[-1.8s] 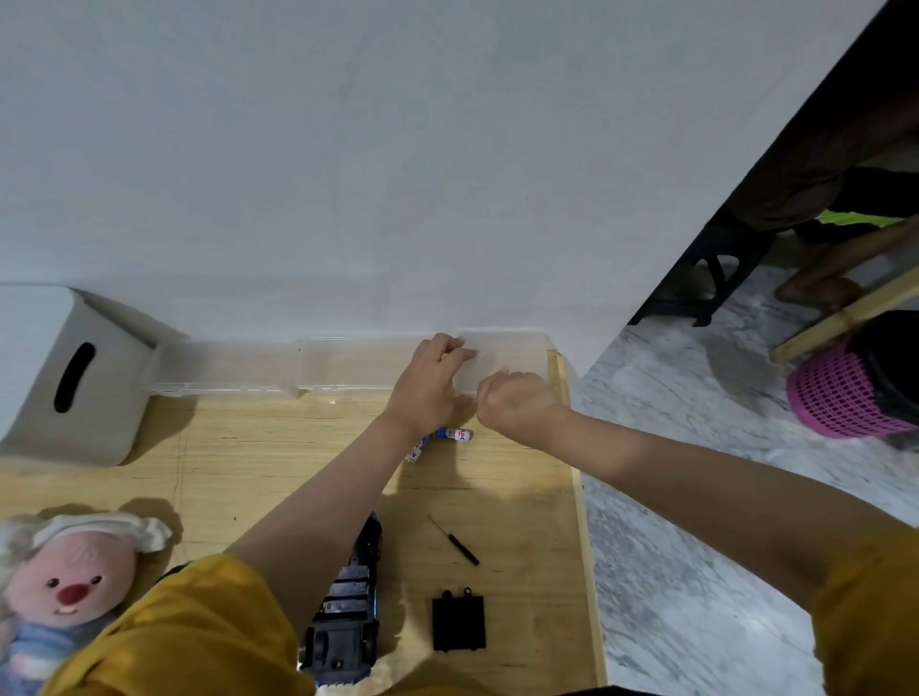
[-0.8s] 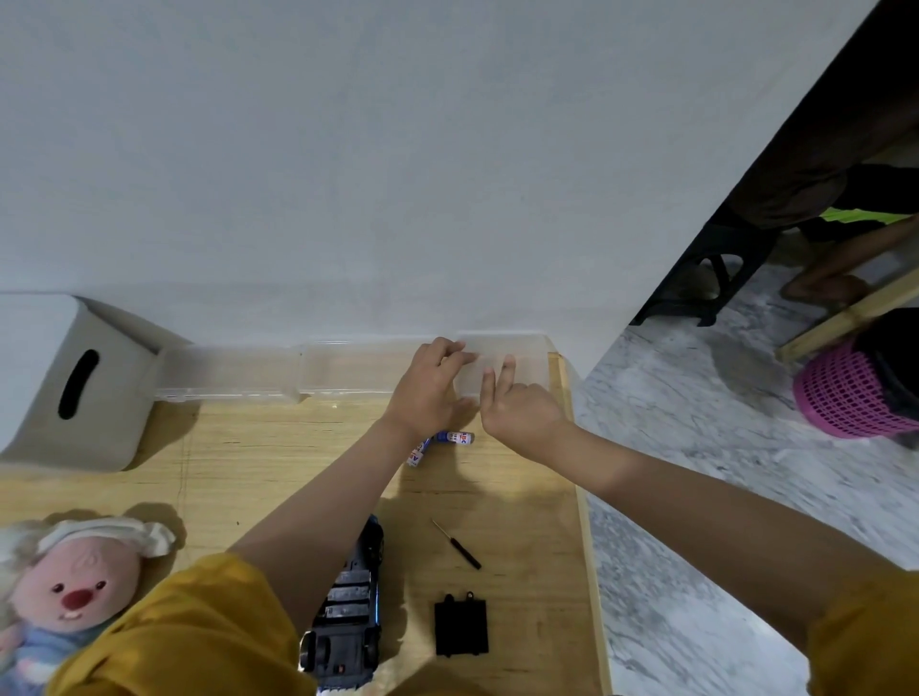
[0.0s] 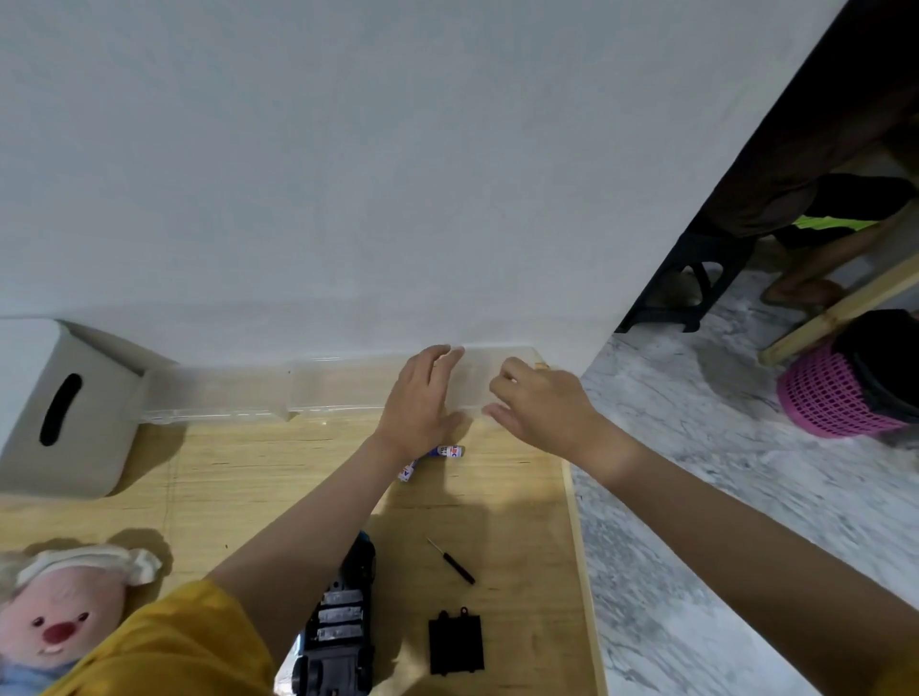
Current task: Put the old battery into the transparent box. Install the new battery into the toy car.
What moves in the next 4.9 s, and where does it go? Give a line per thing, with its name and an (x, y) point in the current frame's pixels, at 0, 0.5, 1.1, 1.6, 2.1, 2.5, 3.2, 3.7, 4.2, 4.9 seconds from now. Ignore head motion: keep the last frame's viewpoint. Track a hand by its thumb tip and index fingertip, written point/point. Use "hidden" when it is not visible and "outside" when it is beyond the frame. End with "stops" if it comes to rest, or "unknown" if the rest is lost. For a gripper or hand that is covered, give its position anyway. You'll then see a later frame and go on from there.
small transparent lidded box: (491, 380) (493, 381) (494, 377) (492, 378) (492, 377) (487, 377) (490, 383) (491, 381) (493, 381) (481, 400)
old blue and white batteries: hidden hidden hidden (505, 365) (480, 387) (491, 408) stops
left hand: (464, 423)/(456, 354) (463, 417)/(452, 356) (483, 419)/(443, 338) (480, 430)/(440, 326) (478, 431)/(439, 326) (489, 417)/(441, 323) (445, 425)/(460, 390) (459, 417)/(463, 394) (454, 425)/(463, 393) (341, 611)/(308, 538)
right hand: (496, 414)/(511, 404) (510, 421)/(516, 427) (509, 320)/(508, 326) (485, 354)/(497, 346) (458, 393)/(458, 394) (511, 328)/(510, 307) (508, 415)/(495, 399) (491, 410)/(497, 403) (491, 412)/(494, 399) (394, 483)/(386, 443)

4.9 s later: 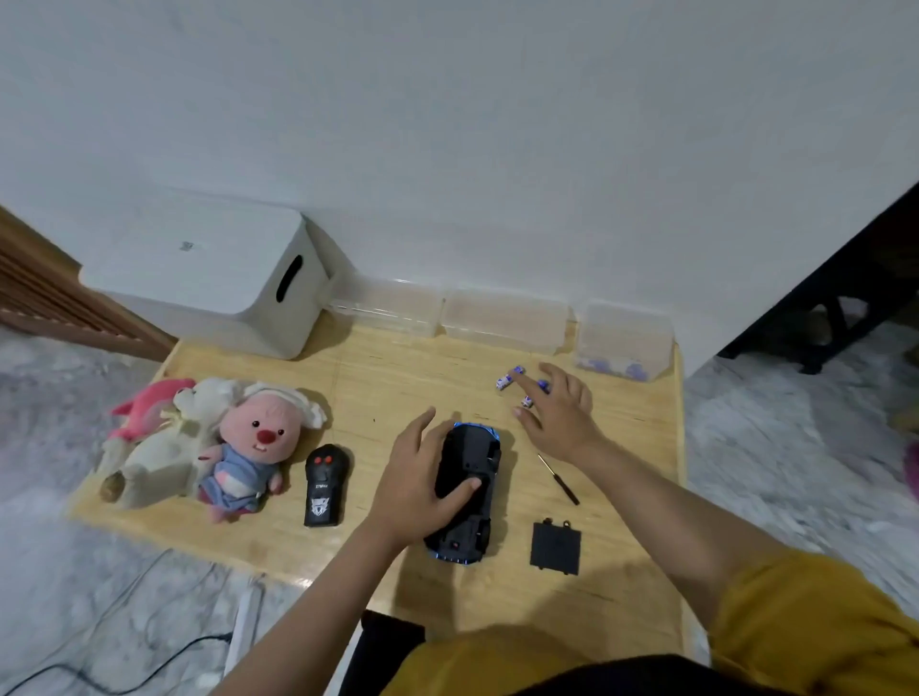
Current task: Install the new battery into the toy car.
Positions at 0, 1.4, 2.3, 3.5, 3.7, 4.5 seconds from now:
blue and black toy car: (464, 492) (482, 488) (504, 460) (495, 448) (493, 449) (479, 430)
new blue and white battery: (510, 377) (515, 438) (503, 449) (486, 454) (482, 455) (476, 443)
new blue and white battery: (541, 386) (547, 422) (544, 439) (514, 431) (511, 436) (486, 440)
new blue and white battery: (530, 399) (550, 435) (547, 451) (551, 443) (552, 442) hidden
left hand: (478, 479)/(454, 420) (496, 521)/(482, 448) (516, 498)/(497, 413) (505, 487)/(486, 409) (505, 489)/(480, 408) (499, 485)/(464, 401)
right hand: (516, 407)/(515, 373) (519, 421)/(524, 420) (507, 442)/(504, 432) (507, 425)/(480, 420) (498, 447)/(505, 426) (481, 443)/(510, 448)

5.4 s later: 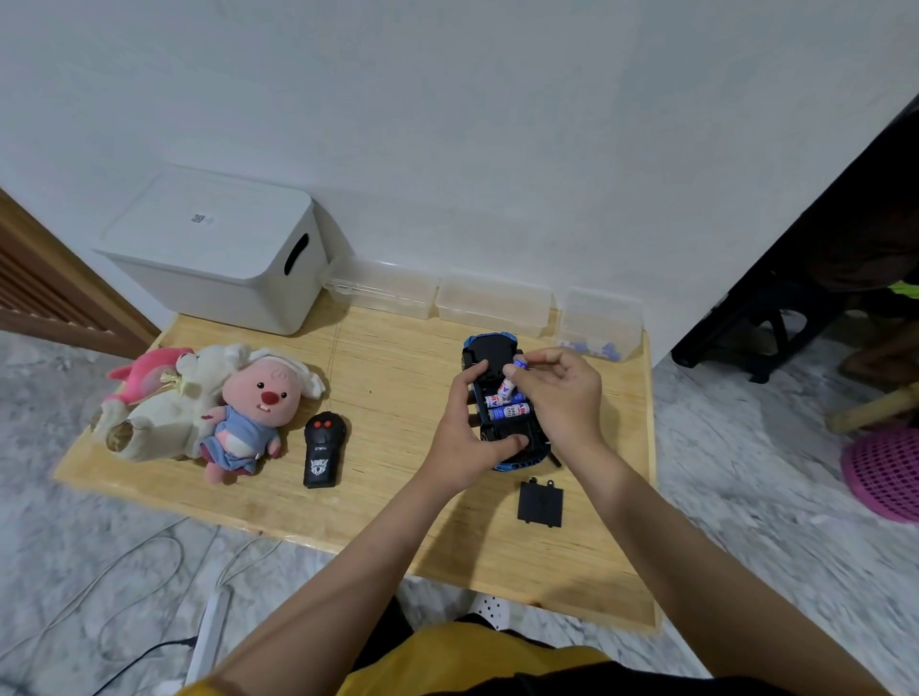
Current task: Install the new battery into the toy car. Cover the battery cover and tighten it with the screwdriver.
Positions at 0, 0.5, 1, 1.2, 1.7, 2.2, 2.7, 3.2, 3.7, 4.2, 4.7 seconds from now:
blue and black toy car: (504, 402) (494, 403) (485, 400) (483, 404) (483, 416) (466, 475) (475, 481) (497, 472) (497, 468) (499, 461) (494, 461)
black battery cover: (540, 504) (540, 504) (540, 504) (540, 504) (540, 504) (541, 502) (538, 480) (501, 461) (495, 458) stops
new blue and white battery: (505, 399) (494, 400) (485, 398) (483, 403) (483, 416) (466, 473) (475, 479) hidden hidden hidden hidden
new blue and white battery: (508, 412) (496, 413) (488, 410) (486, 416) (487, 428) (468, 487) (476, 493) (495, 487) hidden hidden hidden
new blue and white battery: (511, 377) (501, 387) (485, 383) (481, 388) (478, 403) (464, 461) (473, 468) hidden hidden hidden hidden
left hand: (522, 442)/(493, 367) (514, 443)/(482, 368) (507, 441)/(475, 367) (506, 447)/(476, 370) (498, 461)/(475, 384) (472, 520)/(462, 446) (480, 524)/(468, 446) (501, 516)/(489, 431) (503, 508)/(487, 431) (502, 503)/(483, 425) (499, 501)/(477, 435)
right hand: (506, 369)/(524, 358) (482, 394)/(491, 379) (484, 381)/(505, 383) (485, 386)/(498, 388) (477, 400)/(503, 397) (541, 514)/(564, 480) (554, 478)/(565, 468) (520, 456)/(527, 442) (515, 450)/(519, 437) (518, 447)/(521, 435) (513, 443)/(515, 432)

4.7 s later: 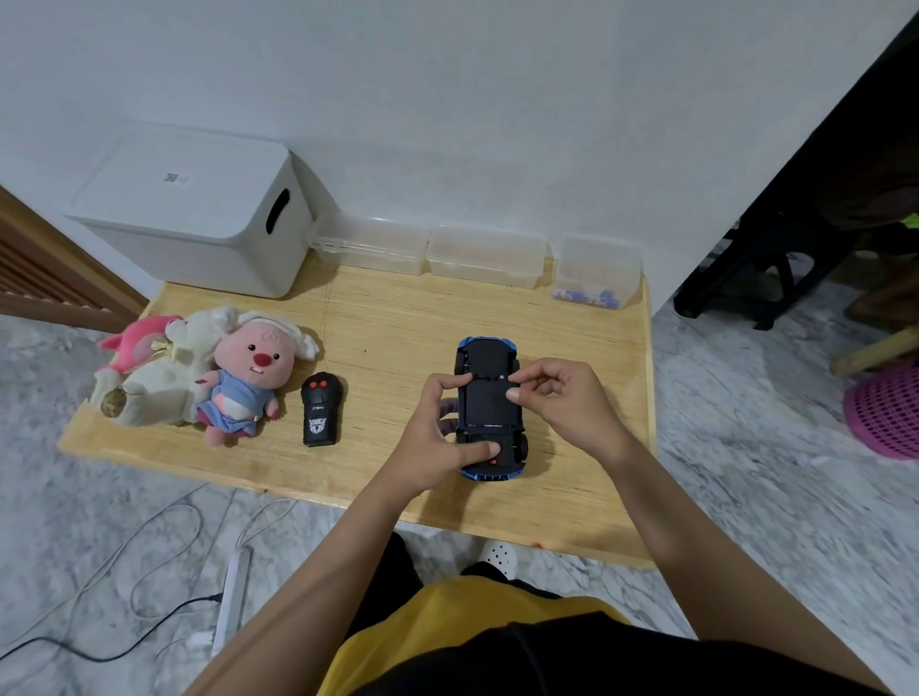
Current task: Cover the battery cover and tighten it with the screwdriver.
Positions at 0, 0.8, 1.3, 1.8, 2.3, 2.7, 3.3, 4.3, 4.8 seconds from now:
blue and black toy car: (490, 409) (489, 408) (484, 400) (485, 400) (472, 401) (477, 372) (504, 335) (511, 333) (502, 339)
black battery cover: (490, 402) (488, 404) (481, 396) (488, 399) (476, 398) (482, 361) (509, 322) (512, 319) (501, 328)
small black screwdriver: hidden hidden hidden hidden (545, 400) (565, 311) (569, 289) (570, 290) (544, 288)
left hand: (496, 448)/(472, 385) (491, 444)/(469, 382) (488, 429)/(473, 371) (474, 389)/(487, 359) (463, 389)/(472, 351) (467, 355)/(469, 314) (501, 331)/(493, 278) (506, 327)/(507, 278) (497, 337)/(497, 286)
right hand: (509, 391)/(510, 380) (506, 391)/(508, 384) (498, 389)/(501, 376) (495, 393)/(517, 379) (548, 406)/(549, 409) (570, 317)/(569, 305) (579, 277)/(574, 278) (569, 280)/(562, 275) (541, 281)/(533, 282)

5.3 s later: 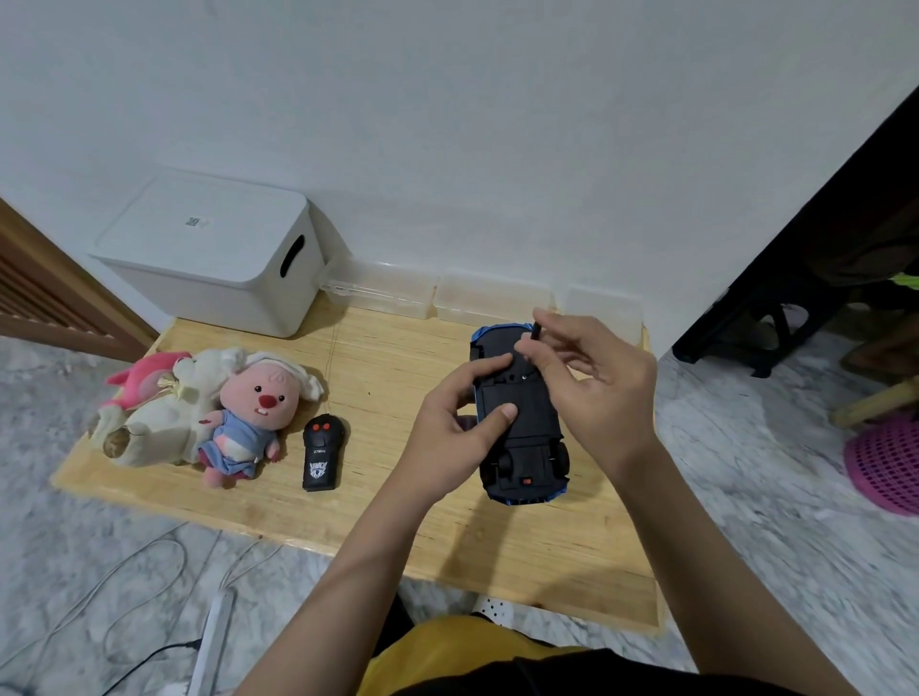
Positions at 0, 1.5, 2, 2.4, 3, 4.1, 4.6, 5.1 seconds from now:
blue and black toy car: (517, 413) (515, 418) (499, 420) (489, 421) (492, 423) (496, 417) (493, 408) (483, 406)
black battery cover: (520, 408) (518, 413) (497, 417) (489, 418) (492, 419) (495, 411) (493, 402) (480, 401)
small black screwdriver: (533, 342) (549, 346) (528, 359) (519, 362) (522, 363) (523, 355) (515, 348) (506, 347)
left hand: (510, 405)/(511, 359) (509, 409)/(510, 362) (520, 403)/(502, 367) (513, 413)/(491, 370) (516, 433)/(496, 376) (520, 421)/(496, 368) (521, 413)/(496, 359) (506, 412)/(484, 358)
right hand: (525, 339)/(534, 310) (536, 344)/(557, 322) (527, 352)/(537, 330) (511, 361)/(527, 348) (521, 359)/(533, 344) (517, 349)/(521, 326) (516, 342)/(512, 319) (516, 336)/(510, 317)

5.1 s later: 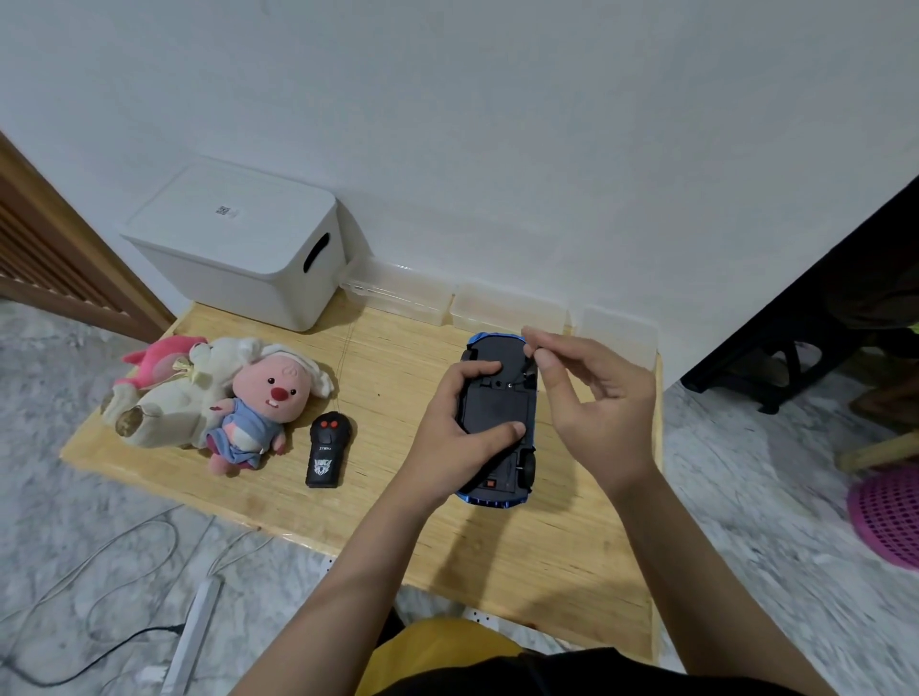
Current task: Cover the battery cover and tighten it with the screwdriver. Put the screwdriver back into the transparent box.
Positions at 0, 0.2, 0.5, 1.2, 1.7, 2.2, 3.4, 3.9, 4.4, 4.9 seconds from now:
blue and black toy car: (497, 419) (494, 424) (484, 431) (502, 448) (508, 462) (471, 464) (454, 466) stops
black battery cover: (494, 413) (494, 420) (490, 425) (508, 443) (525, 454) hidden hidden hidden hidden hidden
small black screwdriver: (527, 363) (533, 360) (554, 346) (541, 428) (540, 434) (549, 422) (445, 316) (415, 296) (416, 279) (414, 291)
left hand: (519, 427)/(501, 370) (494, 424)/(498, 374) (487, 434)/(474, 358) (483, 447)/(456, 381) (505, 470)/(478, 384) (494, 456)/(477, 392) (424, 333)/(394, 292) (363, 300)/(379, 265) (376, 299)/(377, 248) (358, 295)/(369, 224)
right hand: (537, 352)/(534, 333) (517, 363)/(528, 344) (557, 367)/(581, 380) (534, 434)/(533, 429) (535, 444)/(536, 436) (544, 435)/(550, 423) (442, 322)/(442, 323) (412, 297)/(411, 296) (410, 286)/(412, 284) (417, 292)/(415, 292)

